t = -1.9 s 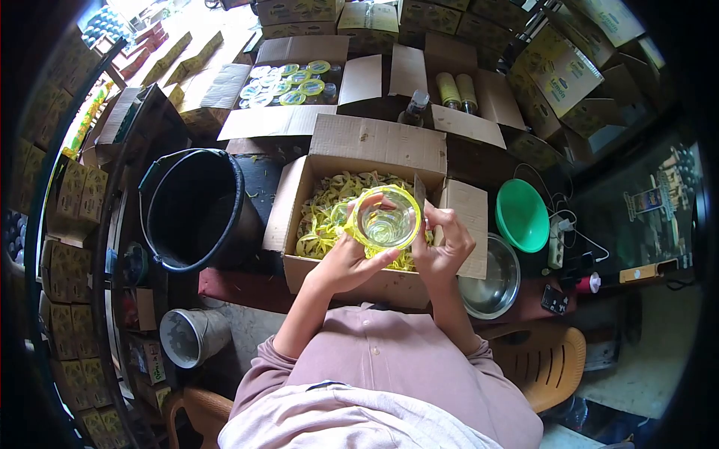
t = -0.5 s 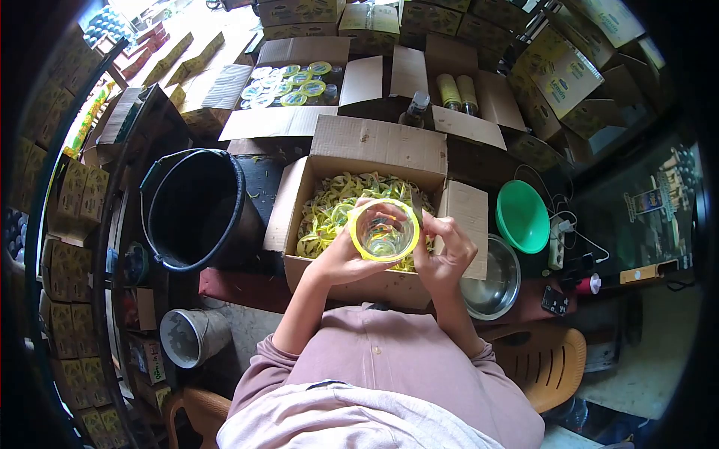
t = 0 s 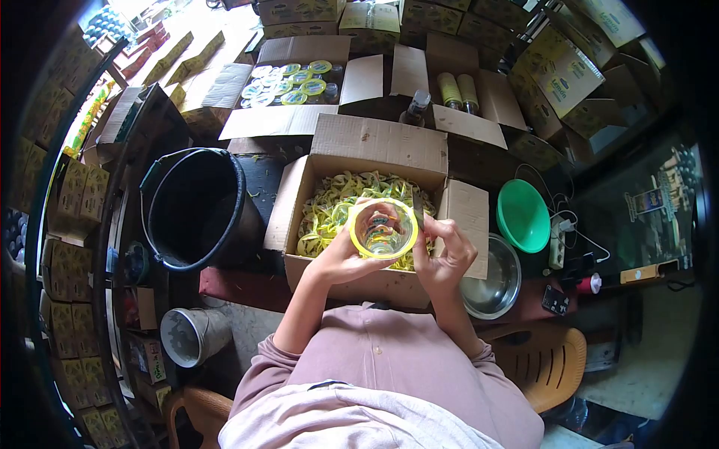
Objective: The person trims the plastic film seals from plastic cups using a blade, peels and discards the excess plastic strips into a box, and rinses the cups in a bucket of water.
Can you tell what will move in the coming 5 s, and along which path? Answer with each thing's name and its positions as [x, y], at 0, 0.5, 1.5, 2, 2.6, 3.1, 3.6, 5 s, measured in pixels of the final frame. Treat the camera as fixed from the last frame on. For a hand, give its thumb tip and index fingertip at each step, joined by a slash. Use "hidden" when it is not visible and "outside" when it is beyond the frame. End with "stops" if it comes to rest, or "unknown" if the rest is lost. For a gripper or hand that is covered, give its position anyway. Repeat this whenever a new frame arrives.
flat metal blade: [418, 207] [419, 211] [418, 207] [419, 205] [415, 211] [414, 222] [410, 212] [418, 211]
left hand: [395, 262]/[389, 206] [383, 244]/[384, 202] [395, 250]/[390, 207] [389, 249]/[392, 205] [396, 258]/[389, 210] [395, 258]/[386, 207] [393, 263]/[387, 213] [398, 258]/[388, 209]
right hand: [416, 228]/[422, 218] [413, 232]/[421, 220] [418, 228]/[422, 216] [418, 223]/[424, 210] [412, 230]/[419, 220] [411, 242]/[416, 237] [412, 233]/[417, 222] [414, 233]/[421, 228]

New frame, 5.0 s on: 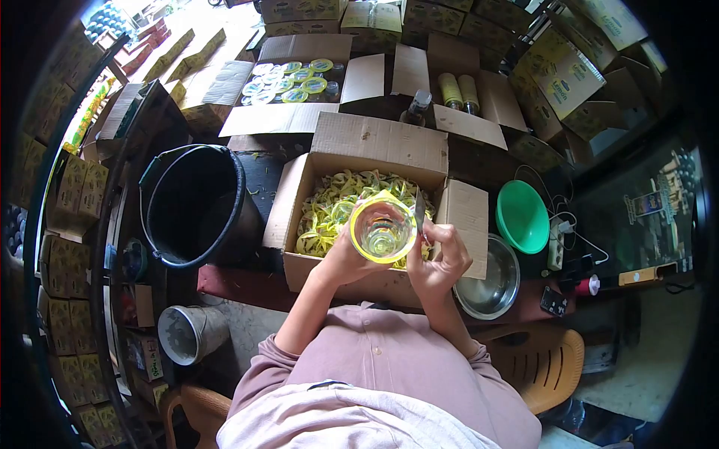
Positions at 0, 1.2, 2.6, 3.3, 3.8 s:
left hand: [398, 256]/[389, 207] [389, 246]/[376, 192] [398, 250]/[385, 202] stops
right hand: [415, 232]/[421, 227] [412, 235]/[419, 226] [413, 232]/[421, 221] [412, 237]/[420, 230] [412, 220]/[418, 211]

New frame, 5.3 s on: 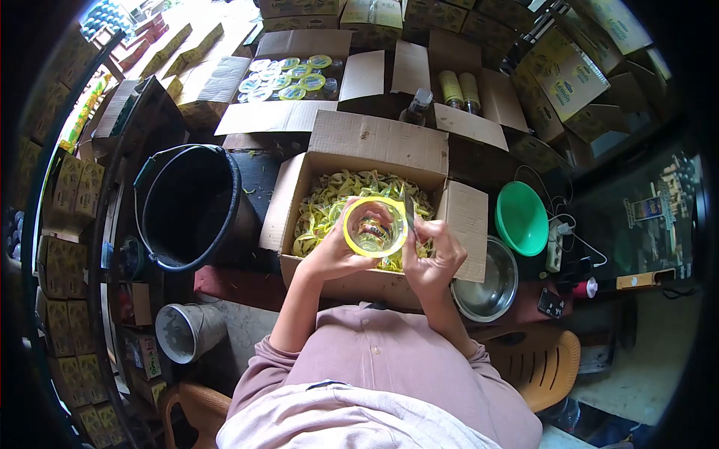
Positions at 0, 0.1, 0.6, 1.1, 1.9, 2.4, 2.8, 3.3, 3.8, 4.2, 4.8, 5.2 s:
flat metal blade: [409, 212] [409, 214] [411, 215] [415, 213] [418, 213] [419, 213] [416, 222] [422, 220] [421, 218] [423, 213] stops
left hand: [382, 259]/[382, 207] [382, 259]/[383, 207] [381, 271]/[386, 215] [390, 250]/[375, 200] [387, 256]/[382, 205] [387, 262]/[385, 210] [393, 256]/[380, 204] stops
right hand: [410, 230]/[414, 219] [410, 235]/[412, 223] [412, 237]/[412, 220] [412, 229]/[418, 221] [415, 233]/[420, 222] [416, 236]/[421, 224] [410, 244]/[417, 235] [413, 240]/[423, 230] stops

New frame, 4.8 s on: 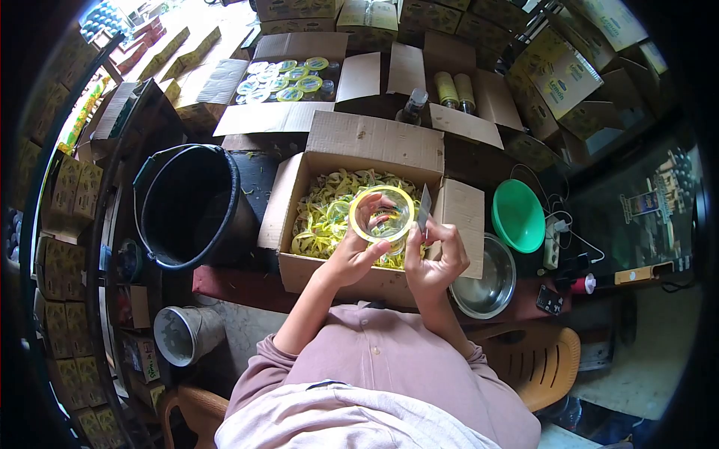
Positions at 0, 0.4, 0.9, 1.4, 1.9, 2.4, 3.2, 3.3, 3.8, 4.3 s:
clear plastic cup with yellow rim: [382, 216] [384, 216] [378, 217] [378, 218] [373, 219] [377, 223] stops
flat metal blade: [424, 208] [421, 206] [413, 207] [411, 206] [407, 206] [409, 204] [416, 204] [414, 212] [405, 215] [411, 206]
left hand: [390, 243]/[376, 193] [393, 244]/[379, 195] [386, 244]/[373, 194] [385, 246]/[372, 196] [379, 247]/[368, 198] [382, 253]/[373, 203] [385, 266]/[380, 206] [381, 251]/[373, 200] [388, 250]/[375, 197] [394, 253]/[376, 201]
right hand: [416, 230]/[425, 220] [414, 226]/[421, 217] [411, 227]/[415, 220] [410, 226]/[414, 217] [409, 227]/[409, 215] [409, 226]/[413, 213] [412, 227]/[418, 219] [410, 232]/[417, 223] [401, 236]/[408, 224] [405, 231]/[412, 224]

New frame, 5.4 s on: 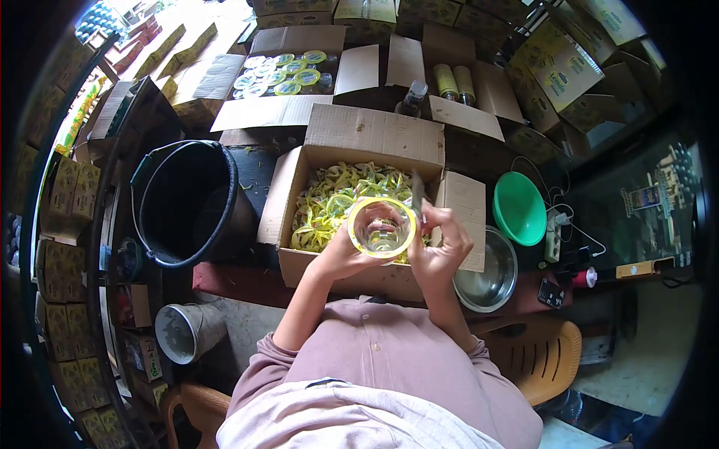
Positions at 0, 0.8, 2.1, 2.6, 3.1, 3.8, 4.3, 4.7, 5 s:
clear plastic cup with yellow rim: [382, 228] [382, 222] [379, 227] [379, 233] [378, 230] [382, 225] [375, 233] [368, 228] [370, 215]
flat metal blade: [417, 193] [419, 206] [418, 210] [414, 209] [415, 217] [418, 213] [445, 193] [413, 214] [448, 231]
left hand: [395, 256]/[387, 203] [394, 250]/[384, 195] [394, 262]/[386, 202] [394, 267]/[392, 210] [390, 265]/[383, 202] [394, 253]/[386, 195] [361, 239]/[381, 196] [357, 232]/[371, 191] [379, 225]/[369, 188]
right hand: [414, 219]/[421, 203] [414, 229]/[420, 221] [413, 233]/[419, 222] [412, 231]/[418, 216] [412, 236]/[417, 226] [414, 234]/[420, 225] [434, 217]/[447, 201] [416, 230]/[443, 191] [446, 243]/[462, 225]

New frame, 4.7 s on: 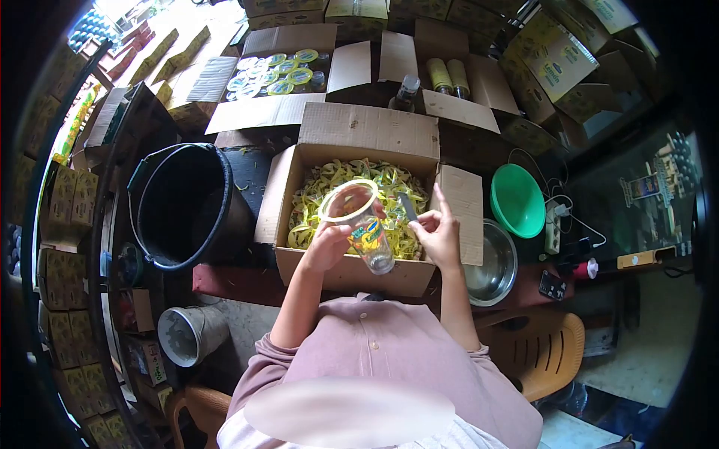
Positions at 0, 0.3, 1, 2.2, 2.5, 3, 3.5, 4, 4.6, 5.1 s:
clear plastic cup with yellow rim: [361, 223] [363, 210] [367, 211] [353, 208] [354, 203] [354, 203] [359, 205] [354, 206] [319, 194] [166, 237]
flat metal blade: [408, 209] [444, 225] [435, 208] [443, 218] stops
left hand: [349, 228]/[363, 187] [372, 221]/[361, 184] [380, 225]/[365, 184] [371, 227]/[349, 185] [367, 225]/[344, 184] [370, 226]/[347, 184] [372, 231]/[352, 183] [372, 228]/[352, 182] [333, 211]/[307, 176] [165, 236]/[143, 222]
right hand: [412, 224]/[437, 185] [443, 237]/[459, 219] [444, 212]/[454, 194] [354, 207]/[356, 201] [360, 203]/[363, 198] [355, 206]/[358, 203] [362, 190]/[364, 182] [359, 197]/[363, 194] [387, 203]/[386, 191] [372, 194]/[364, 184]

